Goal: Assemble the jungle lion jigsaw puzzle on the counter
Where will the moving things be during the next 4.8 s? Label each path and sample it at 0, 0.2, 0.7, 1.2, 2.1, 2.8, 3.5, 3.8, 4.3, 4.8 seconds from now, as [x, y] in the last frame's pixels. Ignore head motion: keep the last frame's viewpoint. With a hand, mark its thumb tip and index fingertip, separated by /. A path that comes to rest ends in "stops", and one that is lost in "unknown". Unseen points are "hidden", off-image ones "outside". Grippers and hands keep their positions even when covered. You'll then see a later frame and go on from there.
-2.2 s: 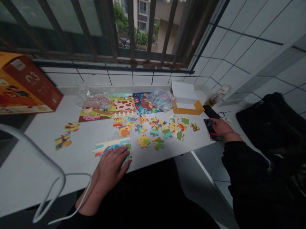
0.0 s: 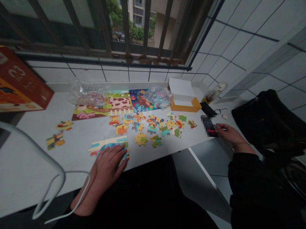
cream and green sky puzzle piece: [171, 117] [171, 117] [171, 117] [170, 115] [163, 119] [165, 133] [192, 136] stops
left hand: [126, 159]/[127, 152] [125, 159]/[127, 154] [126, 160]/[127, 155] [124, 160]/[126, 155] [123, 161]/[126, 156] [121, 158]/[121, 159] [121, 159]/[122, 160] [120, 159]/[121, 160] stops

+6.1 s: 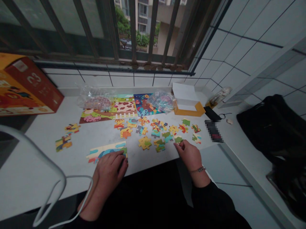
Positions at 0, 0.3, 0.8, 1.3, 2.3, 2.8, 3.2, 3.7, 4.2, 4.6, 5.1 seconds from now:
green treetop corner puzzle piece: [186, 122] [186, 122] [186, 122] [186, 122] [133, 145] stops
tree branch puzzle piece: [196, 128] [196, 128] [196, 128] [196, 128] [196, 128] [196, 128] [196, 128] [196, 128] [197, 127] [182, 133] [133, 156]
left hand: [126, 160]/[125, 161] [126, 160]/[125, 161] [126, 160]/[125, 161] [125, 160]/[125, 161] [125, 162]/[127, 161] [125, 162]/[129, 156] [127, 162]/[128, 156] [128, 165]/[128, 155] [128, 164]/[128, 155] [126, 164]/[127, 158] [122, 164]/[127, 158]
right hand: [176, 144]/[181, 149] [178, 143]/[182, 149] [195, 129]/[199, 132] [193, 128]/[194, 125] [139, 149]/[131, 147] [136, 149]/[128, 148] [143, 151]/[138, 146] [176, 137]/[174, 134] [195, 130]/[200, 125] [183, 129]/[184, 129] [136, 153]/[140, 151]

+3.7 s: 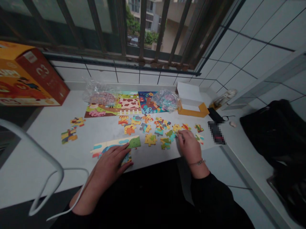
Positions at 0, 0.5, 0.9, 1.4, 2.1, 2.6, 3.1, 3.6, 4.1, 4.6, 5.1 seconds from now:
tree branch puzzle piece: [199, 128] [199, 128] [185, 132] [137, 152] [142, 149] [141, 151] [136, 156] [136, 153] stops
left hand: [131, 161]/[131, 151] [130, 160]/[130, 151] [129, 159]/[130, 154] [125, 159]/[130, 154] [125, 159]/[130, 154] [125, 159]/[129, 154] [125, 159]/[129, 155] [125, 159]/[129, 155] [127, 160]/[131, 155] stops
right hand: [179, 136]/[177, 133] [197, 130]/[202, 125] [187, 129]/[187, 128] [139, 149]/[143, 148] [142, 150]/[144, 141] [142, 150]/[148, 148] [139, 152]/[144, 153] [141, 150]/[145, 154] [140, 154]/[143, 159] [139, 154]/[139, 151] [138, 160]/[137, 150]

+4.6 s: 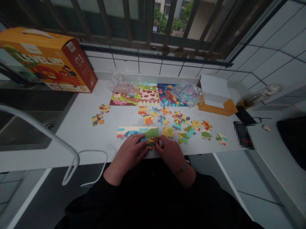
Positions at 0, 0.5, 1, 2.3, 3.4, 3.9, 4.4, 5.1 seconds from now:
partly assembled jungle puzzle: [138, 134] [138, 134] [134, 136] [144, 128] stops
green treetop corner puzzle piece: [153, 132] [153, 132] [149, 135] [158, 124] stops
tree branch puzzle piece: [153, 142] [152, 142] [160, 133] stops
yellow and red trunk puzzle piece: hidden hidden hidden hidden [190, 113] [183, 111] [180, 112] [164, 133]
bunch of loose colorful puzzle pieces: [176, 122] [176, 122] [180, 123] [191, 122] [199, 126] stops
left hand: [147, 148]/[149, 145] [147, 148]/[148, 145] [145, 152]/[144, 148] [152, 140]/[154, 135] [152, 139]/[154, 135] [150, 139]/[153, 136] [151, 142]/[153, 137] [152, 143]/[155, 137]
right hand: [156, 143]/[155, 140] [155, 149]/[154, 139] [151, 130]/[147, 123] [183, 126]/[178, 121] [198, 135]/[196, 132] [183, 114]/[183, 110] [184, 114]/[182, 109] [171, 136]/[171, 133]

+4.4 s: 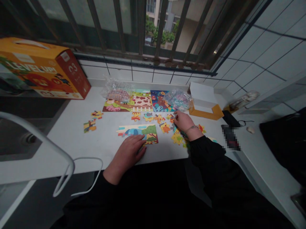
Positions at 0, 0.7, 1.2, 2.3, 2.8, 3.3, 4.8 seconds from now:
yellow and red trunk puzzle piece: [173, 118] [156, 138] [154, 149] stops
orange lion puzzle piece: [165, 128] [165, 128] [165, 128] [165, 128] [165, 128] [165, 130] [155, 154]
left hand: [144, 147]/[146, 143] [145, 149]/[148, 143] [150, 156]/[152, 146] [150, 154]/[152, 145] [148, 151]/[151, 143] [145, 147]/[148, 140] [143, 152]/[148, 141]
right hand: [176, 120]/[174, 114] [163, 141]/[163, 137] [158, 155]/[156, 149] [158, 154]/[155, 144] [163, 134]/[167, 130] [166, 136]/[165, 128] [161, 159]/[155, 160]

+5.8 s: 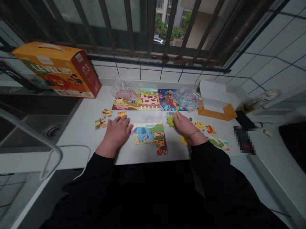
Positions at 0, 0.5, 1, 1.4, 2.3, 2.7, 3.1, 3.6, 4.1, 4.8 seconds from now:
partly assembled jungle puzzle: [148, 134] [146, 128] [147, 123] stops
orange lion puzzle piece: [171, 121] [169, 131] [161, 147] [159, 146] [164, 145] stops
orange striped tiger puzzle piece: [122, 114] [117, 117] [117, 117] [117, 117] [117, 117] [113, 116] [125, 133] [146, 144] [144, 147] [155, 148]
left hand: [132, 125]/[132, 120] [150, 137]/[154, 130] [149, 129]/[153, 124] [148, 130]/[154, 125] [159, 153]/[165, 146] [119, 123]/[123, 117] [122, 138]/[125, 133] [141, 149]/[147, 144] [145, 154]/[147, 141] [154, 153]/[157, 146]
right hand: [174, 117]/[173, 119] [174, 134]/[172, 134] [167, 153]/[164, 154] [164, 152]/[163, 154] [173, 149]/[173, 152] stops

